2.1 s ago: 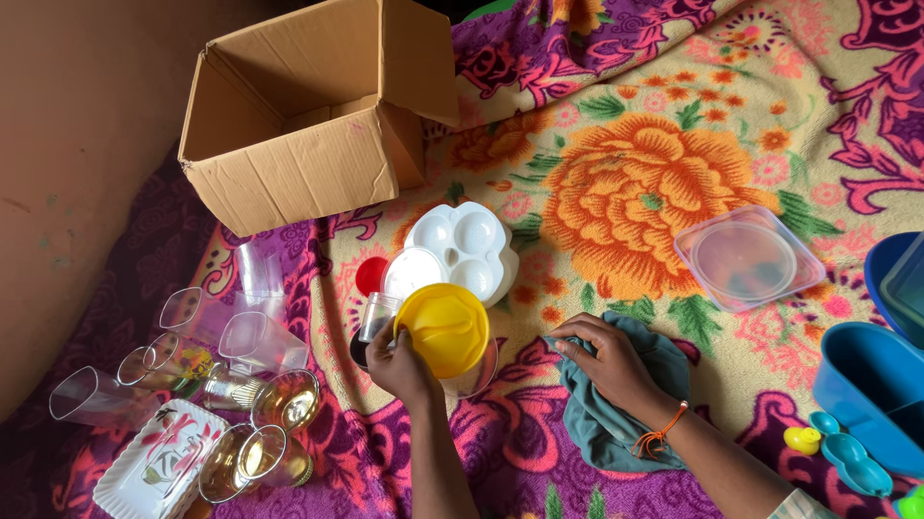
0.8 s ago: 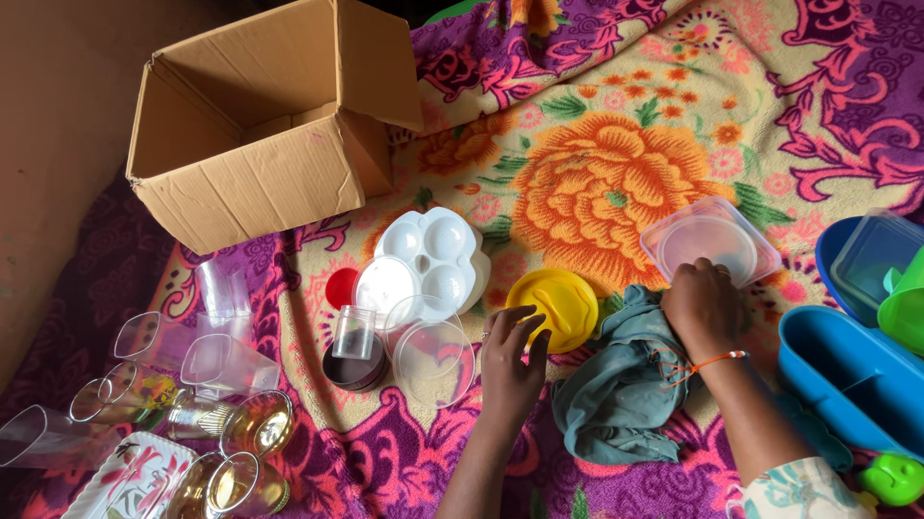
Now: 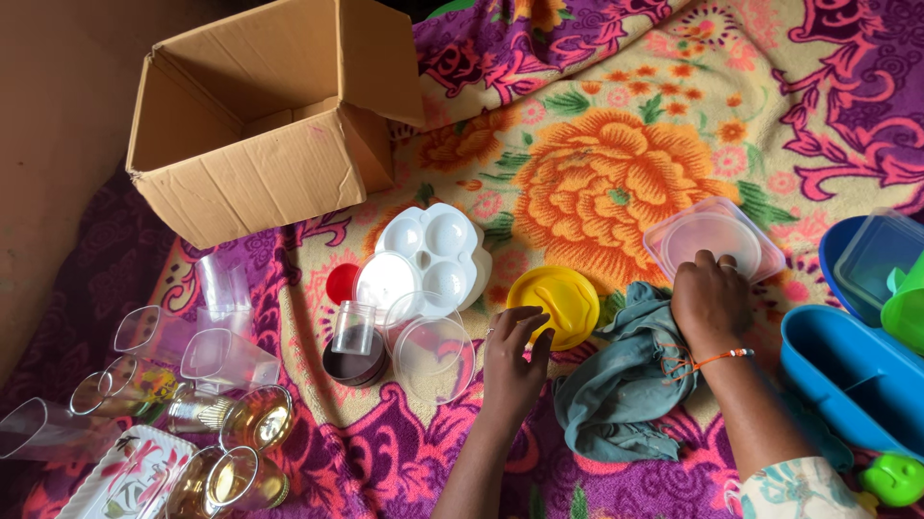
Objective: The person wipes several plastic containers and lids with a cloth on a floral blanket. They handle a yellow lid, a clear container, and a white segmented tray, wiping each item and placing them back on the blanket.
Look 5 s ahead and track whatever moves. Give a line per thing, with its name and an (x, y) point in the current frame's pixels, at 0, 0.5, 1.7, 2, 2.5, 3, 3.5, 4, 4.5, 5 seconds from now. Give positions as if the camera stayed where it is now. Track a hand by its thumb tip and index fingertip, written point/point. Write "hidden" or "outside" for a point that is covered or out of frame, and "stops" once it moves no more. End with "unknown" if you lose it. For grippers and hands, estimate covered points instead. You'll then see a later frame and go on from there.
teal cloth: (621, 375) (615, 390) stops
clear round lid: (712, 247) (597, 254) (561, 305) (551, 284) (563, 292) (562, 292) (562, 293) (568, 293) (566, 291) (572, 285)
left hand: (550, 334)/(548, 317) (534, 318)/(520, 288) (547, 333)/(548, 315) (557, 333)/(549, 320) (552, 336)/(550, 315) (552, 335)/(550, 319) (552, 337)/(551, 318) (558, 346)/(556, 326) (567, 349)/(557, 310) (531, 327)/(519, 302)
right hand: (687, 279)/(688, 281) (600, 307)/(595, 300) (559, 323)/(561, 322) (561, 331)/(557, 330) (565, 325)/(563, 323) (562, 326)/(562, 325) (560, 328)/(561, 327) (562, 336)/(575, 331) (563, 333)/(578, 330) (588, 318)/(600, 315)

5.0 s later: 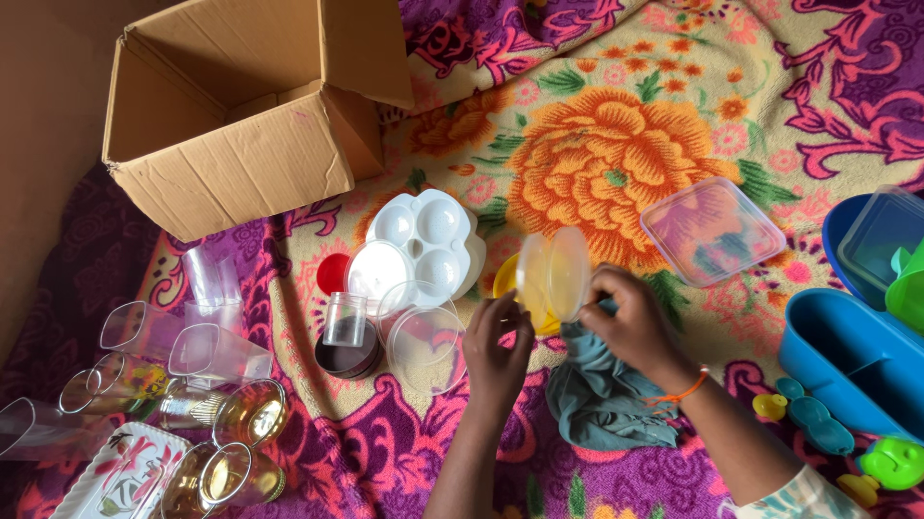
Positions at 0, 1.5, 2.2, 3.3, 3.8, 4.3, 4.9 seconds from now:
teal cloth: (609, 383) (620, 344) (601, 374) (623, 346) (611, 379) (629, 353) (605, 379)
clear round lid: (569, 274) (542, 321) (557, 332) (534, 302) (547, 321) (525, 298) (523, 300)
left hand: (526, 316)/(514, 291) (507, 304)/(523, 276) (537, 320)/(544, 288) (485, 302)/(492, 271) (504, 307)/(517, 280) (477, 306)/(487, 273) (487, 304)/(454, 266)
right hand: (584, 307)/(597, 304) (543, 336)/(533, 308) (595, 283)/(596, 267) (529, 356)/(519, 337) (561, 314)/(556, 299) stops

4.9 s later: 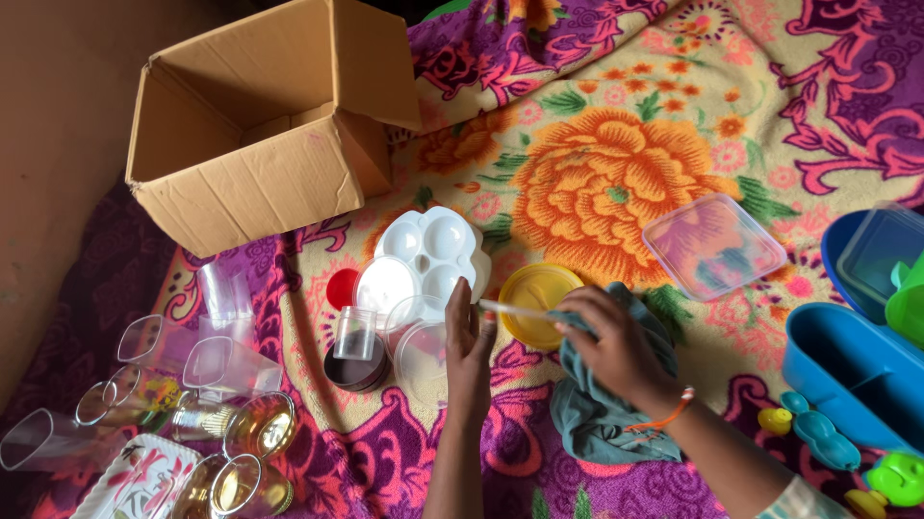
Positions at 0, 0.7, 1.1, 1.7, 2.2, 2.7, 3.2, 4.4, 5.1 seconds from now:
teal cloth: (609, 392) (633, 363) (632, 363) (604, 388) (608, 394) (612, 394) (638, 361) (611, 398) (634, 363)
clear round lid: (528, 313) (549, 314) (551, 324) (576, 334) (560, 321) (544, 331) (554, 339) (546, 316) (550, 356)
left hand: (492, 317)/(461, 279) (508, 319)/(521, 293) (525, 321)/(540, 300) (544, 339)/(554, 314) (535, 340)/(538, 307) (525, 332)/(526, 300) (522, 324)/(536, 304) (497, 321)/(480, 281) (523, 337)/(528, 300)
right hand: (563, 332)/(564, 313) (577, 335)/(553, 305) (571, 332)/(554, 311) (604, 304)/(585, 278) (602, 297)/(591, 275) (580, 305)/(575, 289) (554, 356)/(543, 337) (570, 333)/(565, 315) (562, 346)/(548, 328)

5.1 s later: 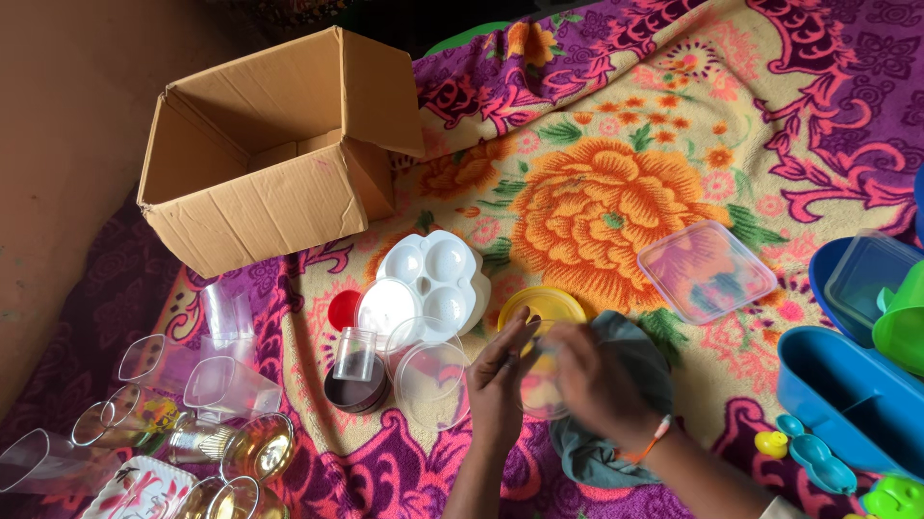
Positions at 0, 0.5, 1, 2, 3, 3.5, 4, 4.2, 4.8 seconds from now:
clear round lid: (546, 375) (537, 371) (513, 383) (461, 370) (471, 344) (482, 354) (476, 367) stops
shallow clear round container: (433, 383) (433, 383) (433, 383) (451, 376) (467, 352) (477, 361) (471, 373) stops
left hand: (519, 356)/(524, 319) (518, 355)/(523, 320) (480, 363)/(475, 332) (432, 384)/(416, 359) (455, 371)/(422, 347) (445, 364)/(439, 352) (441, 370)/(441, 361) stops
right hand: (558, 365)/(543, 347) (540, 382)/(529, 363) (541, 360)/(545, 339) (497, 343)/(497, 337) (503, 322)/(507, 323) (506, 335)/(511, 322) (463, 306)/(469, 301) (424, 290)/(433, 270) (529, 344)/(522, 330)

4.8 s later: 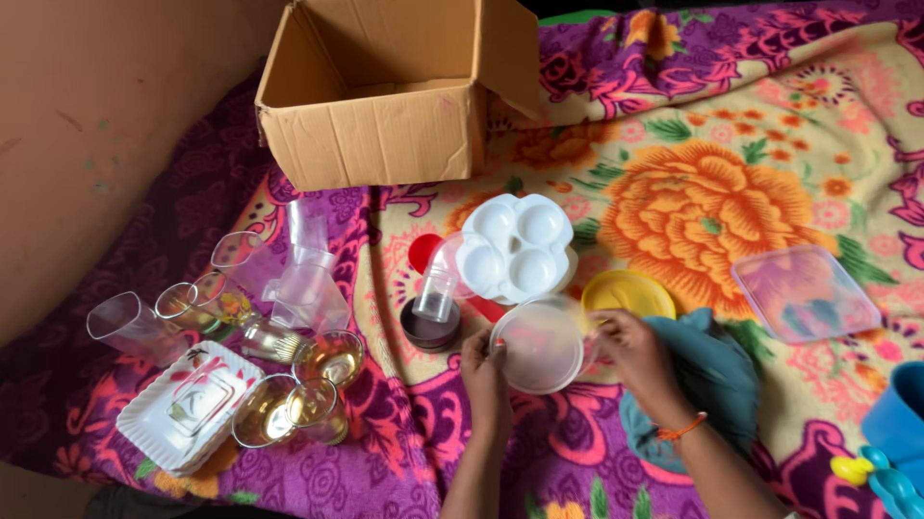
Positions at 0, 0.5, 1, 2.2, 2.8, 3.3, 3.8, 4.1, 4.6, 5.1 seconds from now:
clear round lid: (539, 346) (529, 358) (536, 356) (528, 341) (568, 371) hidden hidden hidden hidden hidden
shallow clear round container: (539, 349) (530, 359) (536, 359) (528, 343) (568, 372) (554, 359) (536, 357) (541, 356) (540, 362) (533, 350)
translucent whitish round lid: (465, 265) (465, 265) (465, 265) (461, 263) (563, 352) (554, 353) (534, 349) (542, 351) (540, 359) (533, 345)
left hand: (500, 342)/(495, 327) (496, 341)/(491, 326) (501, 342)/(486, 319) (506, 343)/(500, 318) (515, 338)/(531, 328) (527, 343)/(522, 330) (502, 337)/(506, 325) (516, 343)/(514, 322) (517, 346)/(511, 331) (507, 341)/(516, 333)
right hand: (594, 332)/(589, 316) (566, 364)/(564, 342) (573, 348)/(564, 336) (489, 261)/(495, 247) (598, 338)/(595, 328) (586, 328)/(586, 324) (567, 336)/(568, 326) (568, 341)/(563, 322) (564, 348)/(565, 328) (558, 358)/(564, 321)

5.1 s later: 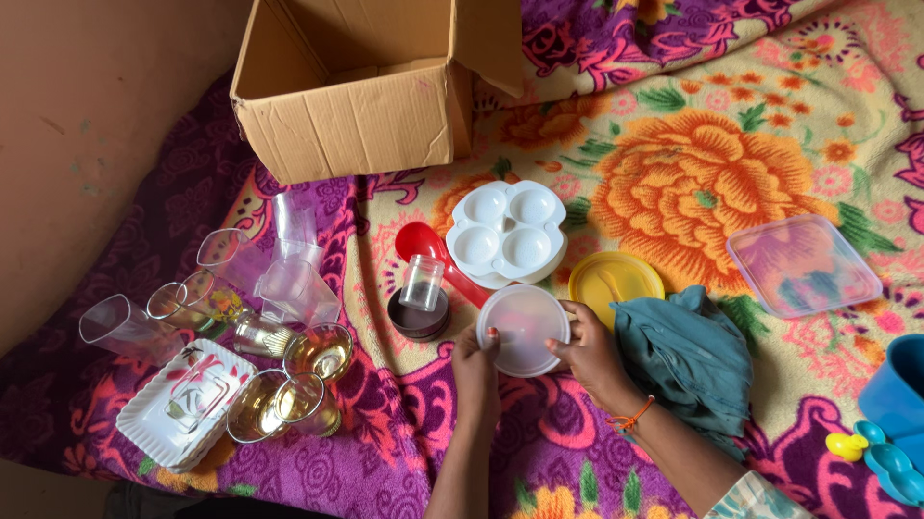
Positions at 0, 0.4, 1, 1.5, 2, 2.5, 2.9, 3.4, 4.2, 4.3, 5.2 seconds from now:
yellow round lid: (615, 287) (615, 287) (615, 287) (615, 287) (615, 287) (615, 287) (615, 287) (630, 282) (654, 279) stops
teal cloth: (686, 358) (686, 358) (686, 358) (686, 358) (677, 391) (679, 386) (672, 389) (672, 403) (677, 392) (676, 390) (667, 392)
clear round lid: (615, 287) (615, 287) (615, 287) (615, 287) (615, 287) (615, 287) (615, 287) (630, 282) (654, 279) stops
shallow clear round container: (523, 334) (510, 341) (484, 346) (490, 344) (483, 355) stops
translucent whitish round lid: (523, 330) (510, 337) (484, 342) (490, 340) (484, 352) stops
left hand: (495, 327)/(504, 318) (472, 333)/(462, 317) (457, 346)/(443, 317) (471, 342)/(451, 317) (600, 309)/(577, 289) (604, 302)/(582, 289) (602, 288)/(579, 286) (629, 299)/(607, 274) (634, 274)/(626, 265) (629, 275)/(624, 266) (632, 282)/(628, 265)
right hand: (547, 342)/(553, 305) (534, 348)/(536, 314) (518, 341)/(519, 324) (597, 321)/(605, 298) (686, 308)/(698, 288) (655, 313)/(669, 301) (656, 313)/(670, 300) (656, 315)/(673, 302) (670, 304)/(690, 281) (673, 306)/(689, 280) (652, 307)/(676, 288)

